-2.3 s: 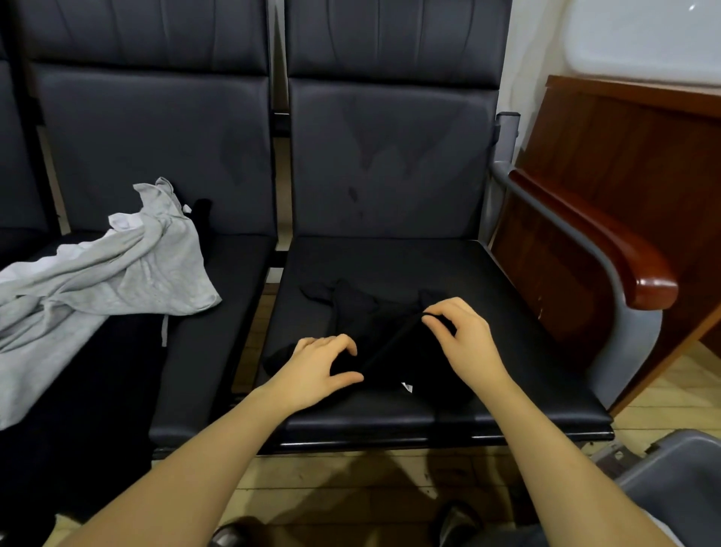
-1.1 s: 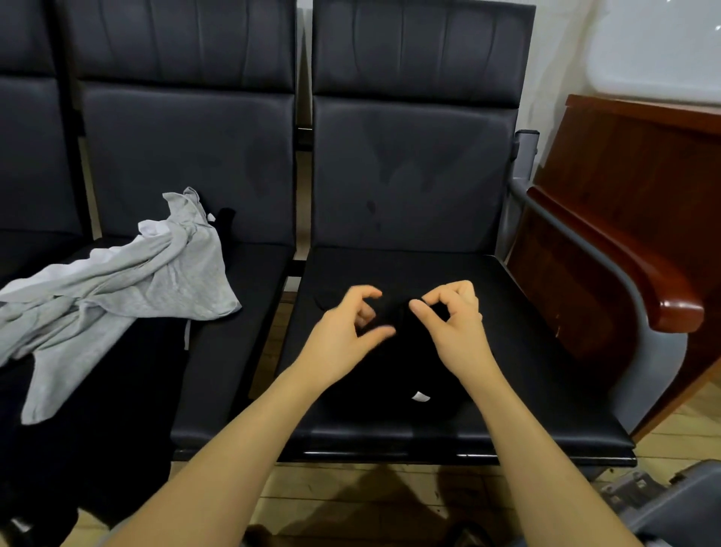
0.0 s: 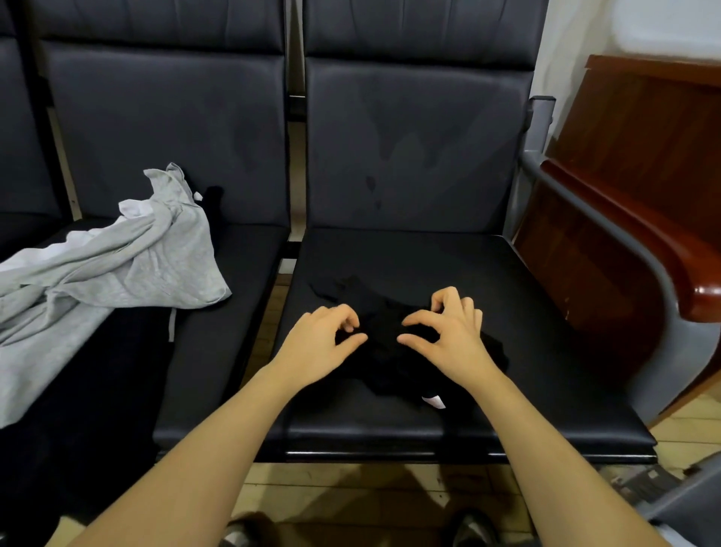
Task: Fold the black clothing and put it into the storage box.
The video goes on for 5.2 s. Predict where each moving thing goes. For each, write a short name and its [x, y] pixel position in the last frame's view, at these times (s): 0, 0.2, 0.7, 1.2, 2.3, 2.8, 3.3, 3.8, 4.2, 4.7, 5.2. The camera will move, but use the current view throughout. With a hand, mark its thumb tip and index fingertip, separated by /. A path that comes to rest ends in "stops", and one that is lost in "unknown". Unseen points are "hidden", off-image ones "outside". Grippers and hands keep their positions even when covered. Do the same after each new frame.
black garment: [392, 347] [387, 344] [390, 342] [416, 352] [442, 341] [450, 344] [414, 364] [409, 372] [419, 325] [453, 285] [463, 305]
left hand: [365, 332]/[359, 324] [351, 341]/[353, 331] [338, 320]/[339, 314] [358, 285]/[378, 268] [425, 277]/[424, 259] [400, 295]/[406, 273] [342, 328]/[348, 306] [337, 293]/[339, 279] [361, 142]/[361, 134] outside outside
right hand: [398, 333]/[401, 320] [406, 326]/[411, 321] [433, 318]/[428, 294] [466, 301]/[459, 294] [478, 339]/[479, 330] [529, 307]/[520, 290] [489, 339]/[481, 330] [481, 331]/[478, 328] [541, 182]/[534, 174] outside outside

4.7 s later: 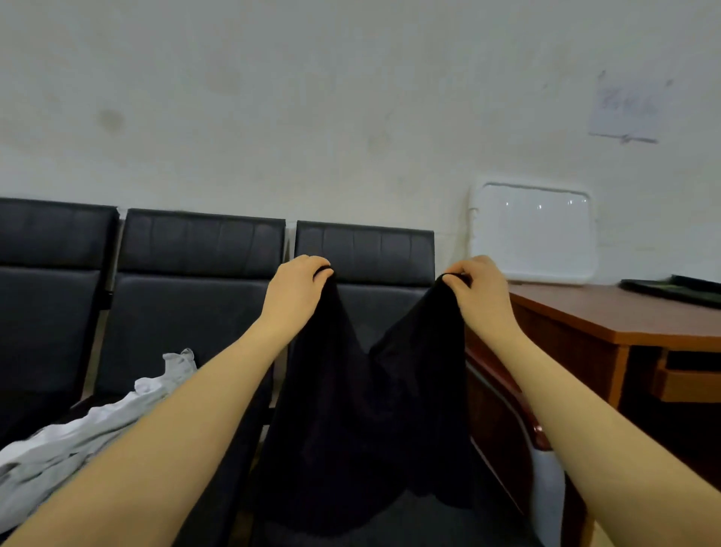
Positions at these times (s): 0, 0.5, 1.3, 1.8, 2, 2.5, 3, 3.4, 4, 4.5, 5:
black garment: [372, 423] [380, 435] [377, 448] [389, 453] [393, 445] [404, 450] outside [374, 540] outside [370, 544] [375, 472]
left hand: [327, 265]/[327, 259] [297, 284]/[310, 272] [302, 341]/[298, 338] [312, 341]/[310, 346] [314, 313]/[314, 314] [315, 272]/[318, 268] [321, 412]/[322, 410] [311, 461]/[314, 457] [316, 486]/[319, 482] [316, 447]/[317, 446] [324, 365]/[322, 366]
right hand: [447, 272]/[443, 275] [477, 288]/[458, 293] [479, 351]/[478, 354] [477, 338]/[477, 337] [495, 315]/[494, 315] [531, 272]/[527, 274] [476, 411]/[472, 406] [452, 461]/[451, 459] [437, 484]/[436, 482] [429, 449]/[426, 447] [419, 367]/[418, 365]

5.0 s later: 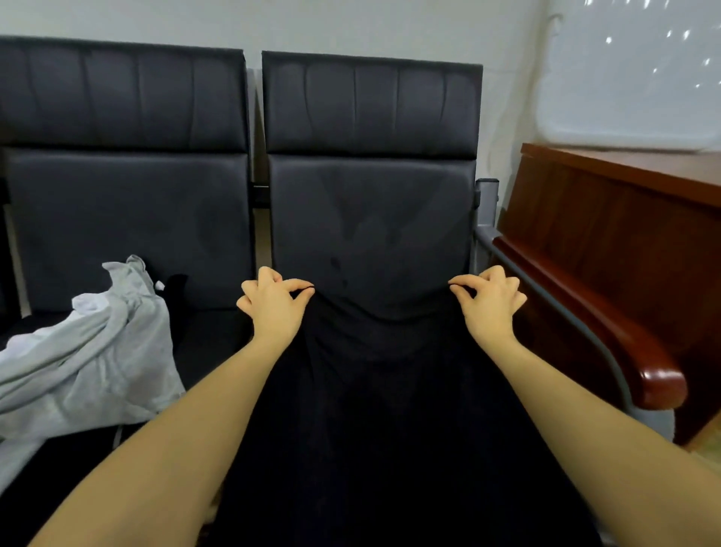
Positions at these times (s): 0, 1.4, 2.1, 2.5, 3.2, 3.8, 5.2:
black garment: [389, 429] [398, 513] [389, 462] [375, 460] [384, 463] [381, 491] [420, 486]
left hand: [311, 282]/[309, 283] [328, 523]/[314, 496] [337, 473]/[323, 429] [302, 465]/[287, 420] [274, 438]/[270, 389] [257, 406]/[262, 382] [411, 440]/[412, 413]
right hand: [457, 283]/[454, 280] [464, 512]/[467, 472] [438, 449]/[443, 428] [366, 460]/[368, 420] [366, 445]/[364, 407] [293, 468]/[300, 429] [472, 437]/[488, 439]

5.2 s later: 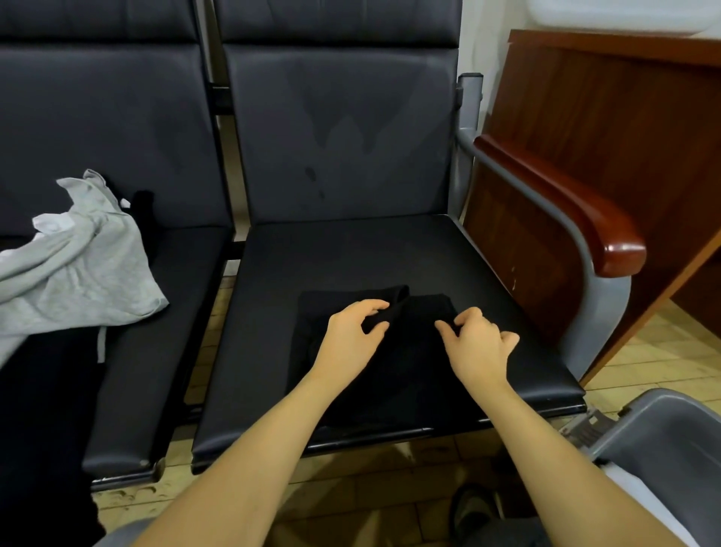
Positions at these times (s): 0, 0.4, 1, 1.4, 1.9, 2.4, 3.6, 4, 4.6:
black garment: [394, 361] [395, 359] [397, 366] [408, 365] [402, 363] [400, 363] [418, 360] [405, 347] [398, 346]
left hand: [385, 320]/[387, 298] [399, 318]/[398, 299] [452, 324]/[438, 317] [429, 295]/[434, 298] [413, 308]/[404, 285] [399, 315]/[396, 293] [405, 304]/[402, 291] [387, 307]/[391, 291] [367, 345]/[363, 314]
right hand: [443, 319]/[458, 320] [438, 308]/[434, 305] [462, 329]/[461, 330] [458, 311]/[457, 311] [469, 294]/[464, 282] [433, 320]/[438, 298] [439, 300]/[431, 287] [434, 313]/[436, 299] [400, 323]/[395, 308]

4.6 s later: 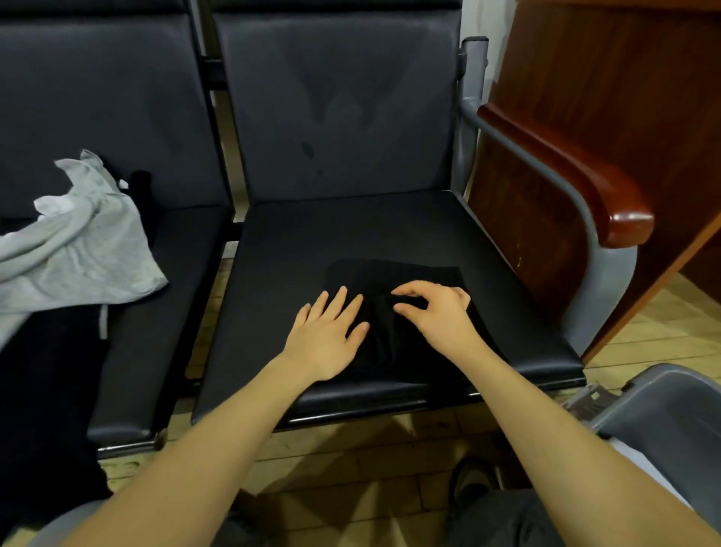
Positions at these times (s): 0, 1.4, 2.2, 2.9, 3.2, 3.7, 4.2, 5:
black garment: [394, 321] [397, 332] [390, 322] [490, 292] [716, 337] outside [649, 524] [630, 512]
left hand: [363, 321]/[360, 291] [397, 350]/[402, 323] [347, 292]/[346, 262] [430, 215]/[435, 180] [629, 244]/[634, 210] [720, 438]/outside [654, 488]/[658, 464] outside/[706, 392]
right hand: [396, 298]/[391, 283] [447, 340]/[451, 321] [429, 291]/[441, 264] [563, 227]/[549, 204] outside outside [681, 528]/[690, 500] outside

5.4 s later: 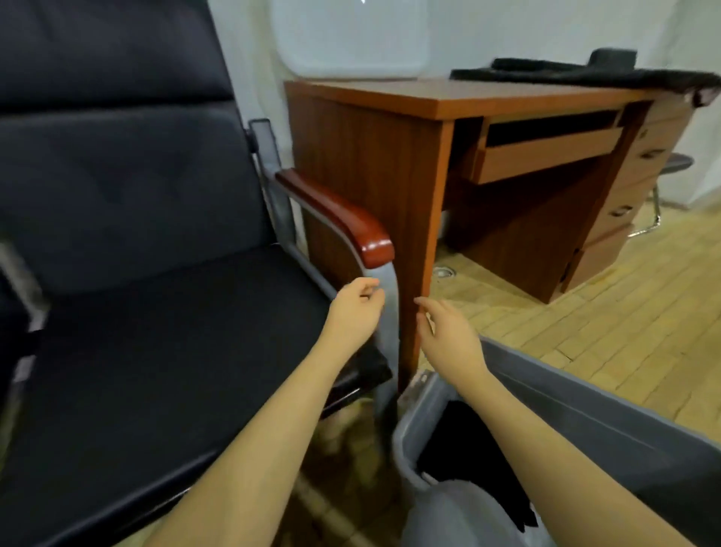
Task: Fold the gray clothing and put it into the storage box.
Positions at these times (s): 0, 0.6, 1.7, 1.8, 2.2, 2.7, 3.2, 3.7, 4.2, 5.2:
light gray garment: outside outside outside outside outside outside [120, 401] [187, 416] [177, 420] [169, 394]
left hand: [381, 291]/[381, 282] outside outside outside outside outside [115, 371]/[130, 375] [131, 386]/[135, 379] [84, 421]/[82, 421] outside
right hand: [418, 312]/[413, 295] outside outside outside outside outside [181, 348]/[185, 349] [175, 387]/[185, 361] [144, 386]/[154, 375] [178, 331]/[176, 337]

